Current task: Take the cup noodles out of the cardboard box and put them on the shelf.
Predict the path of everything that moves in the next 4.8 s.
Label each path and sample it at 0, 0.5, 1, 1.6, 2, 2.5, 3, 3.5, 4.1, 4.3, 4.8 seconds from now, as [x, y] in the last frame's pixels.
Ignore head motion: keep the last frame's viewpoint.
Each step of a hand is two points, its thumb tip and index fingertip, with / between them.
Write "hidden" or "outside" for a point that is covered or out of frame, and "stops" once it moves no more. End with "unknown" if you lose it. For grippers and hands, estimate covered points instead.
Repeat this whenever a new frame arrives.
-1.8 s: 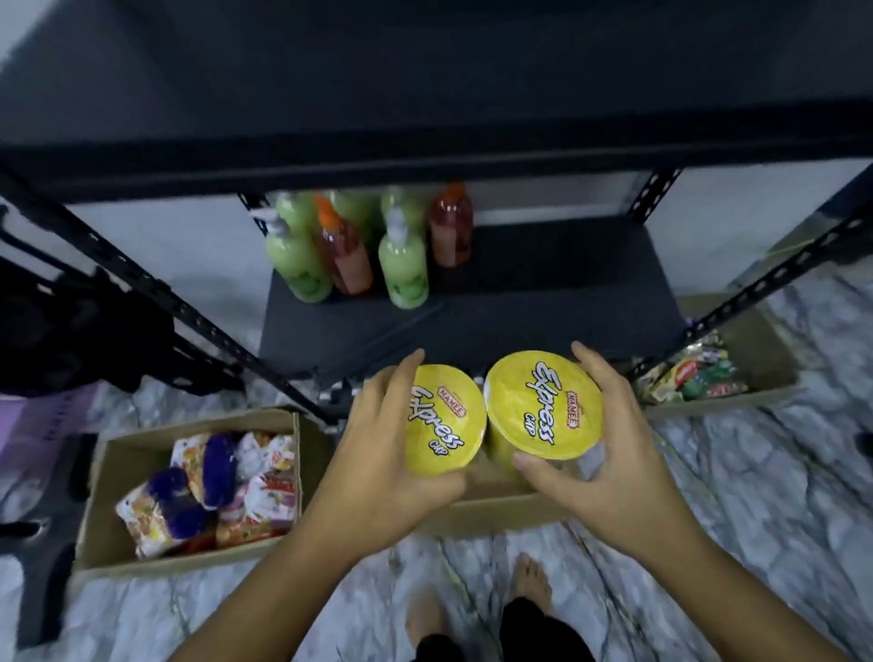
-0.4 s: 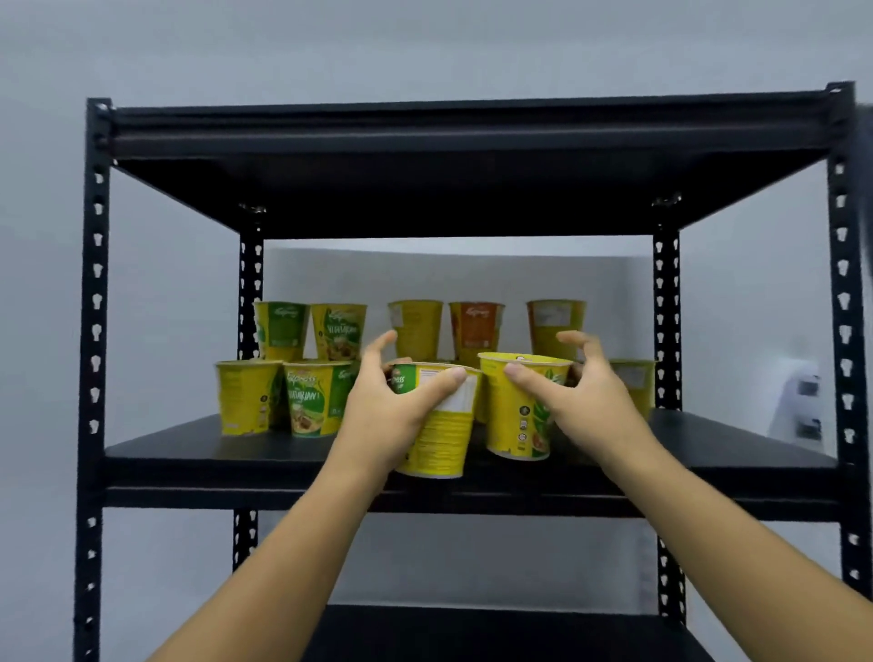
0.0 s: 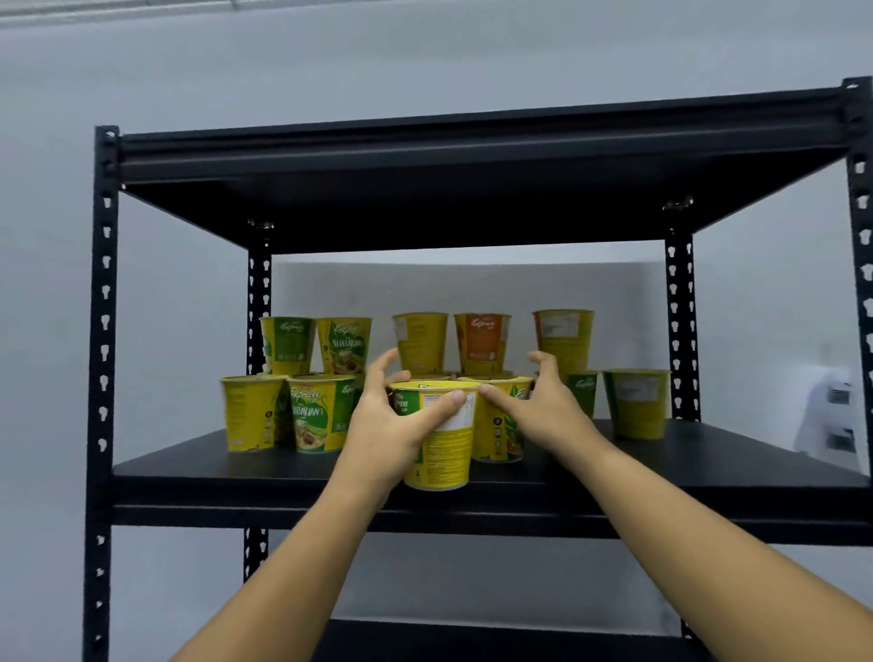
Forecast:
yellow cup noodles: [436, 435] [436, 432] [538, 432] [598, 418] [593, 417] [591, 415] [586, 415] [587, 414] [587, 414] [587, 414] hidden
left hand: [465, 397]/[400, 342] [455, 430]/[430, 393] [535, 435]/[511, 401] [550, 457]/[539, 449] [501, 408]/[447, 397] [509, 420]/[470, 424] [496, 422]/[467, 437] [492, 455]/[475, 461] [466, 493]/[462, 472] [436, 605]/[435, 558] outside
right hand: [483, 383]/[530, 349] [492, 389]/[537, 361] [552, 432]/[577, 367] [593, 429]/[616, 394] [586, 423]/[603, 408] [579, 425]/[599, 420] [578, 433]/[602, 439] [560, 450]/[559, 445] [511, 503]/[503, 467] [483, 615]/[472, 546] outside

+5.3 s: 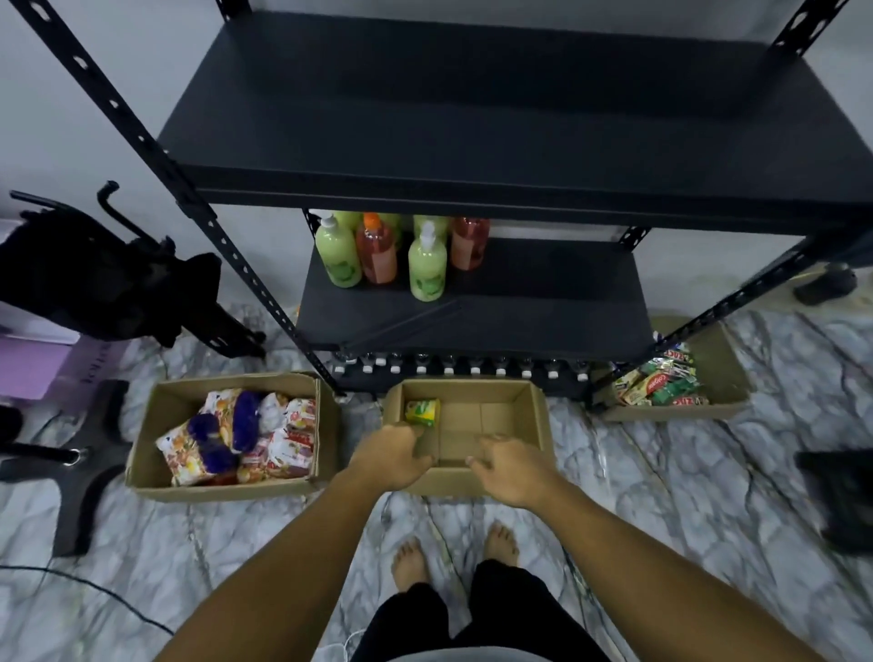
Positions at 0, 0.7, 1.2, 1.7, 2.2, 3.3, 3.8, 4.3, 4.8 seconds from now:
yellow cup noodles: [421, 411] [421, 411] [432, 414] [440, 423] [451, 423] [545, 288] hidden hidden hidden
left hand: [435, 456]/[418, 442] [436, 435]/[423, 427] [427, 418]/[425, 402] [436, 435]/[426, 423] [457, 443]/[443, 417] [556, 351]/[530, 230] unknown
right hand: [468, 455]/[476, 434] [452, 429]/[454, 435] [440, 420]/[441, 416] [437, 410]/[444, 416] [444, 425]/[451, 410] [526, 316]/[549, 241] unknown

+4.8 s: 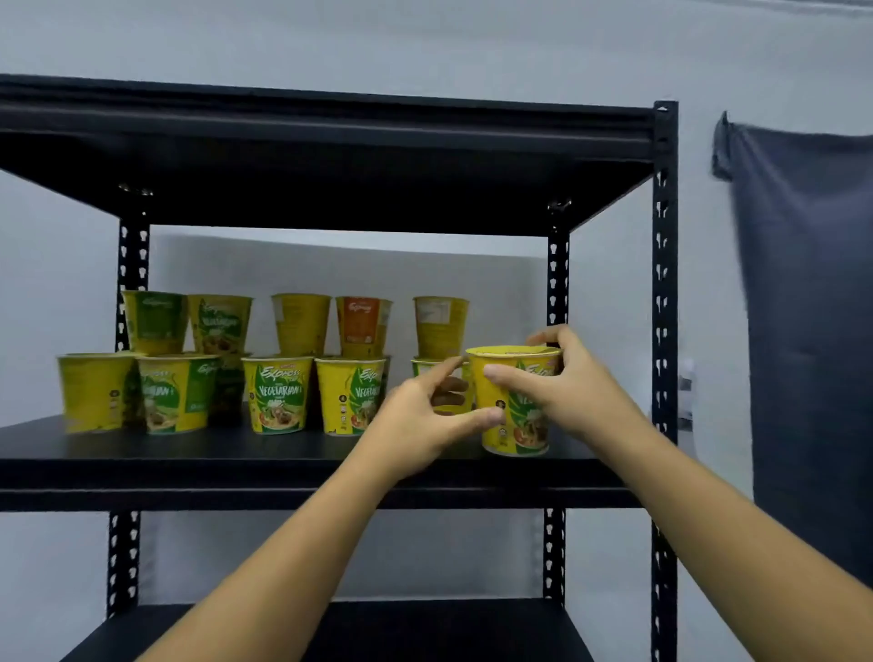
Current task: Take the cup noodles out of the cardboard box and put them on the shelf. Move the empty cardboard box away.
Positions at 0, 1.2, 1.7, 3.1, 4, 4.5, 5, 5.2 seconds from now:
left hand: [503, 411]/[475, 358] [457, 402]/[427, 368] [453, 402]/[425, 372] [380, 452]/[370, 436] outside outside outside outside
right hand: [489, 370]/[523, 344] [511, 410]/[546, 361] [500, 405]/[538, 364] [401, 479]/[408, 433] outside outside outside outside

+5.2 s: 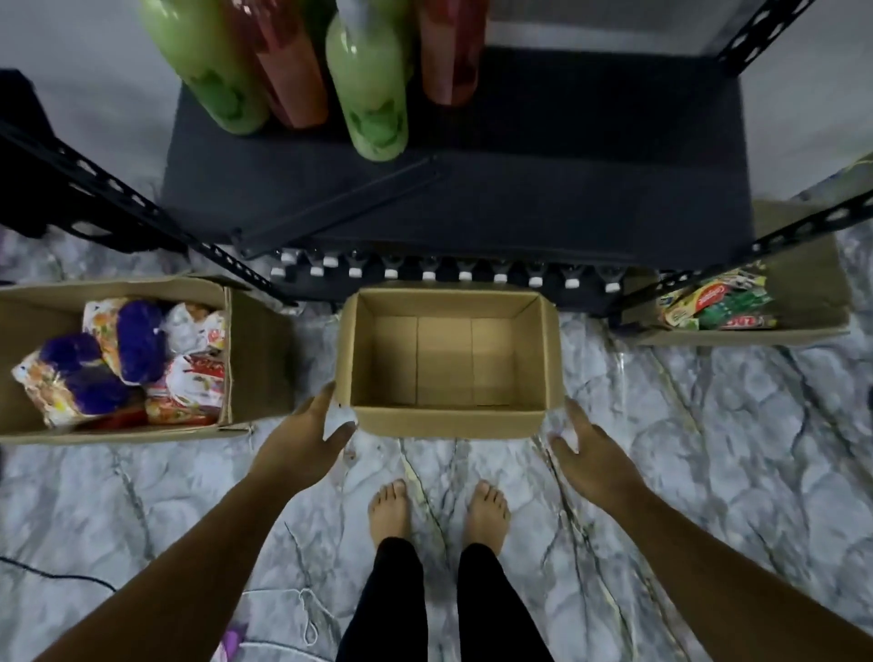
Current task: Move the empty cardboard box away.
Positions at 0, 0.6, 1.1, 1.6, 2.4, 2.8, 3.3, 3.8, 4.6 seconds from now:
plain cardboard box: [447, 362] [451, 359] [447, 370] [437, 455] [474, 653] outside outside outside outside
right hand: [549, 433]/[562, 393] [533, 365]/[550, 350] [546, 381]/[559, 344] [597, 497]/[632, 439] outside outside outside outside outside

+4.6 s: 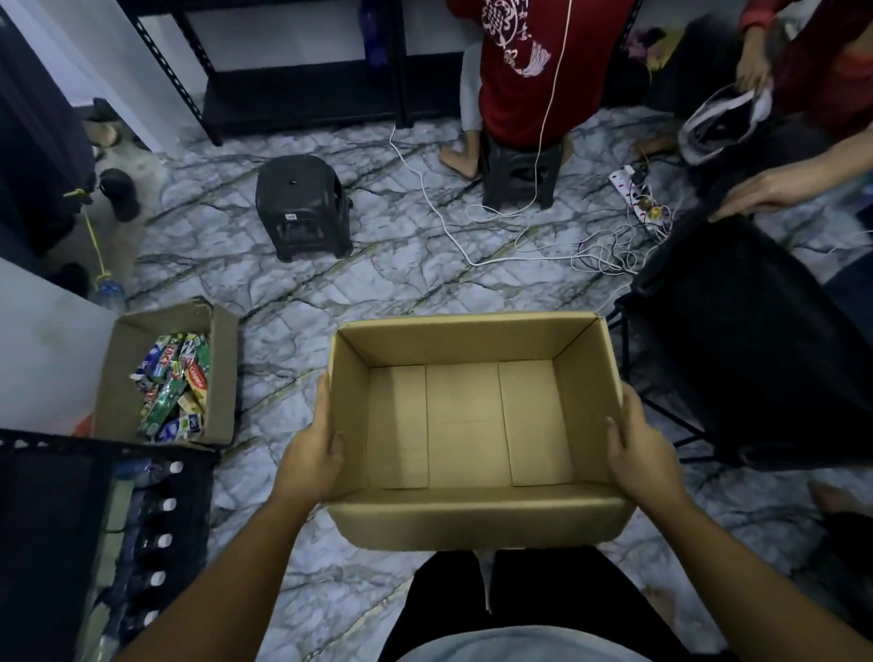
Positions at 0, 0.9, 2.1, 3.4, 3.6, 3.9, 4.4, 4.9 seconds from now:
plain cardboard box: [472, 429] [407, 288] [289, 327] [290, 365] stops
left hand: [334, 440]/[314, 377] [305, 337]/[256, 293] [248, 377]/[203, 412] [263, 407]/[247, 428] [267, 400]/[256, 414] [269, 376]/[268, 397] [281, 370]/[283, 393] [330, 392]/[344, 418]
right hand: [612, 423]/[624, 386] [478, 189]/[460, 140] [262, 230]/[221, 226] [279, 300]/[256, 298] [271, 307]/[271, 306] [263, 324]/[256, 333] [250, 344]/[241, 357] [282, 369]/[275, 389]

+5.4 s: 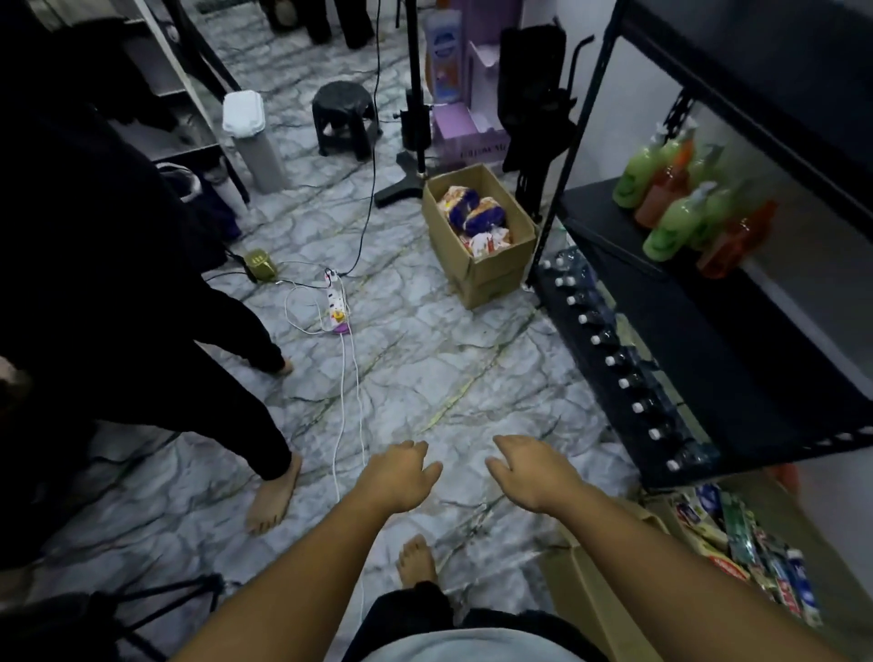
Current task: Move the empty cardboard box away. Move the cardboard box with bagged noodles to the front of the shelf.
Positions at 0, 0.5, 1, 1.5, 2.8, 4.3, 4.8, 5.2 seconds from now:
cardboard box of bagged noodles: [479, 232] [479, 232] [479, 232] [479, 232] [479, 232] [477, 230] [477, 227] [458, 223]
left hand: [437, 462]/[421, 452] [390, 347]/[378, 344] [383, 250]/[372, 257] [374, 179]/[368, 182] [439, 111]/[448, 115] [457, 182]/[468, 165] [453, 177]/[470, 161] [443, 168]/[463, 152]
right hand: [489, 456]/[500, 441] [438, 339]/[451, 337] [430, 248]/[441, 256] [414, 192]/[427, 199] [467, 137]/[482, 151] [501, 248]/[523, 238] [501, 248]/[522, 239] [479, 239]/[504, 242]

